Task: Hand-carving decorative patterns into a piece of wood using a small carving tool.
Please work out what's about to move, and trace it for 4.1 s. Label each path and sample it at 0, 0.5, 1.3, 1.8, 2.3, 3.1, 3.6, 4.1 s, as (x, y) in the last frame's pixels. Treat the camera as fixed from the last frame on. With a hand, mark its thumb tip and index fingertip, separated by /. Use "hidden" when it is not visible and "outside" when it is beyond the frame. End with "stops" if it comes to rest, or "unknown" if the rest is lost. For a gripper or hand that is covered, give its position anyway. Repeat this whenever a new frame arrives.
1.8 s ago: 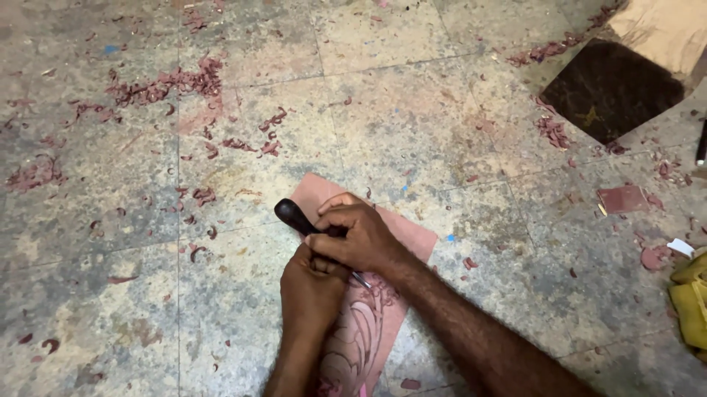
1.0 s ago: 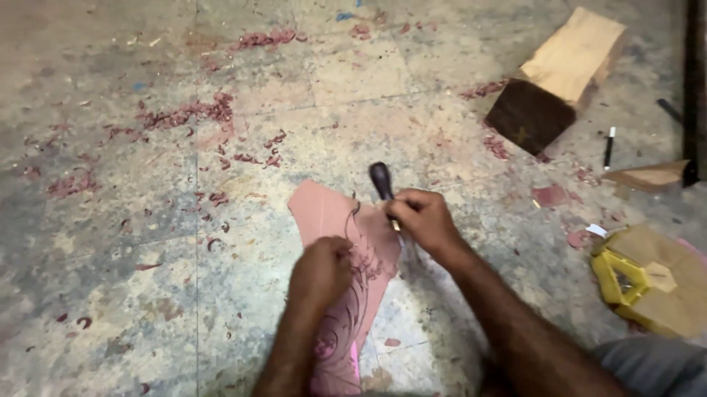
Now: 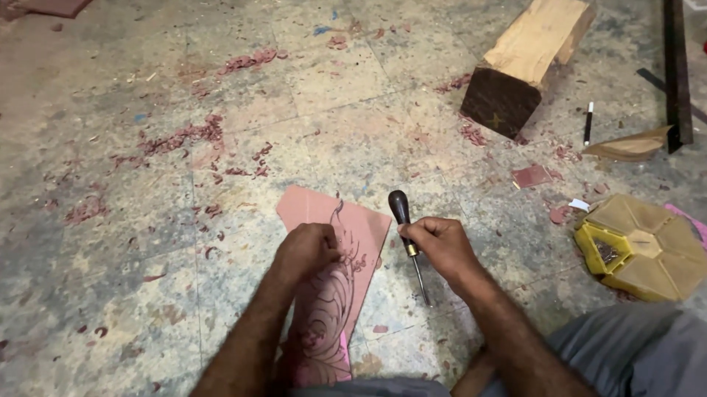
small carving gouge with black handle: (409, 240) (405, 242) (409, 241) (407, 244) (405, 250) (393, 252) (389, 251) (301, 215)
left hand: (336, 254)/(331, 246) (338, 254)/(330, 249) (342, 271)/(340, 259) (346, 270)/(342, 259) (345, 264)/(343, 251) (356, 294)/(341, 264) (341, 266)/(342, 267) (312, 233)/(312, 220)
right hand: (405, 228)/(405, 244) (402, 232)/(403, 245) (404, 228)/(407, 244) (402, 232)/(406, 248) (397, 239)/(403, 256) (387, 241)/(392, 252) (381, 240)/(388, 252) (292, 209)/(296, 210)

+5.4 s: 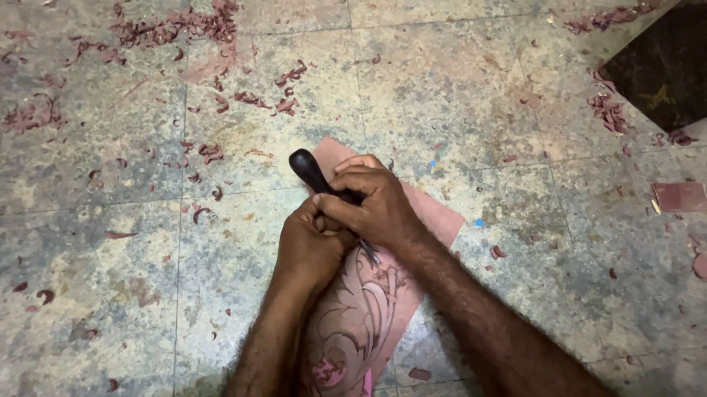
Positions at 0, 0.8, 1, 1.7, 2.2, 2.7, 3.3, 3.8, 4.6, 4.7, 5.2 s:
small carving gouge with black handle: (335, 205) (334, 199) (335, 200) (327, 202) (329, 201) (332, 203) (340, 197) (341, 205) (411, 188) (454, 200) (513, 288)
left hand: (358, 229)/(351, 208) (357, 221)/(352, 203) (358, 224)/(352, 206) (352, 224)/(347, 205) (354, 228)/(351, 212) (356, 223)/(353, 210) (363, 223)/(358, 213) (363, 235)/(361, 220) (359, 225)/(347, 207) (351, 220)/(333, 200) outside/(359, 329)
right hand: (321, 204)/(326, 192) (322, 200)/(329, 189) (322, 201)/(327, 187) (319, 204)/(321, 189) (321, 205)/(325, 190) (323, 202)/(331, 191) (323, 191)/(338, 185) (329, 200)/(347, 196) (409, 179)/(401, 186) (454, 188)/(445, 196) (522, 285)/(506, 289)

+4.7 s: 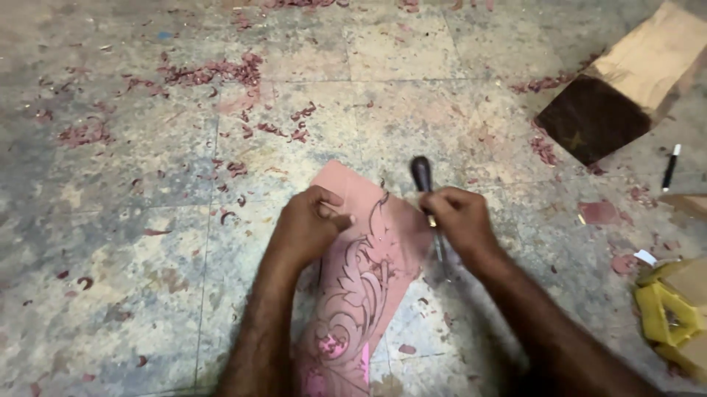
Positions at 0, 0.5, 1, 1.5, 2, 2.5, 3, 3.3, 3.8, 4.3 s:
small carving gouge with black handle: (429, 211) (474, 273) (476, 264) (470, 253) (458, 250) (418, 298) (415, 300) (411, 298) (413, 304) (407, 298)
left hand: (351, 223)/(337, 208) (373, 346)/(360, 300) (366, 310)/(362, 262) (367, 303)/(371, 267) (375, 318)/(374, 266) (389, 321)/(383, 282) (388, 323)/(384, 279) (387, 328)/(381, 281) (387, 335)/(381, 283) (381, 341)/(377, 277)
right hand: (428, 201)/(422, 209) (480, 269)/(470, 276) (469, 263)/(460, 261) (478, 256)/(473, 248) (478, 258)/(468, 246) (422, 311)/(412, 293) (413, 310)/(402, 290) (411, 309)/(397, 285) (409, 312)/(398, 291) (406, 306)/(394, 287)

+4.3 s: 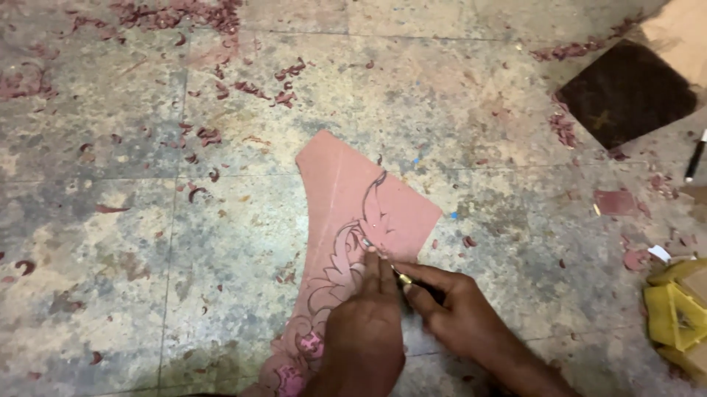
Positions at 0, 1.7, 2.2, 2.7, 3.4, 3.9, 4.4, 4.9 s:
small carving gouge with black handle: (411, 283) (471, 246) (522, 273) (483, 245) (456, 245) (456, 239) (449, 239) (462, 238)
right hand: (409, 293)/(396, 269) (474, 248)/(465, 230) (534, 279)/(521, 263) (492, 250)/(487, 242) (458, 239)/(446, 237) (458, 240)/(448, 229) (450, 243)/(442, 232) (462, 240)/(455, 229)

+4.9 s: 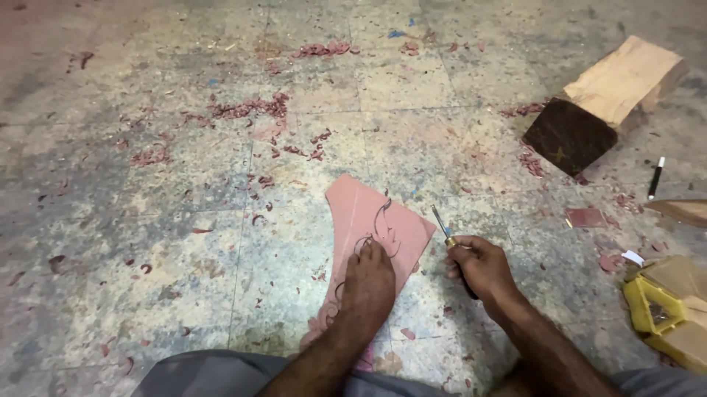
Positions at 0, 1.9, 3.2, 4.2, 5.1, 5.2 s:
small carving gouge with black handle: (454, 249) (513, 294) (506, 294) (354, 239) (335, 243) (338, 243)
right hand: (453, 250)/(449, 244) (511, 288)/(502, 281) (505, 293)/(498, 283) (343, 227)/(346, 205) (260, 221)/(297, 235) (258, 190)/(283, 217)

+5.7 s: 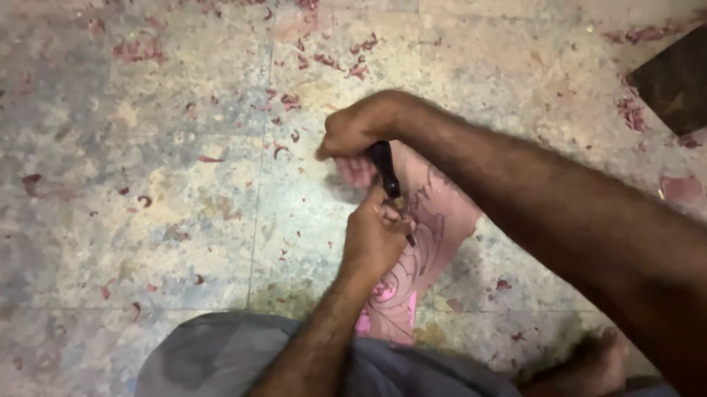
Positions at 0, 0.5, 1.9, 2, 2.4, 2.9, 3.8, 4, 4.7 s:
small carving gouge with black handle: (392, 192) (414, 198) (410, 187) (408, 192) (370, 207) (376, 209) (367, 223) stops
left hand: (412, 221)/(402, 197) (431, 231)/(419, 213) (421, 211)/(410, 200) (418, 215)/(410, 195) (387, 220)/(374, 210) (388, 223)/(375, 201) (387, 232)/(379, 222) stops
right hand: (314, 153)/(347, 180) (337, 148)/(372, 176) (346, 127)/(374, 164) (342, 139)/(372, 170) (261, 142)/(299, 162) (275, 182)/(319, 188) (267, 196)/(311, 208) (237, 160)/(288, 187) (243, 179)/(294, 201)

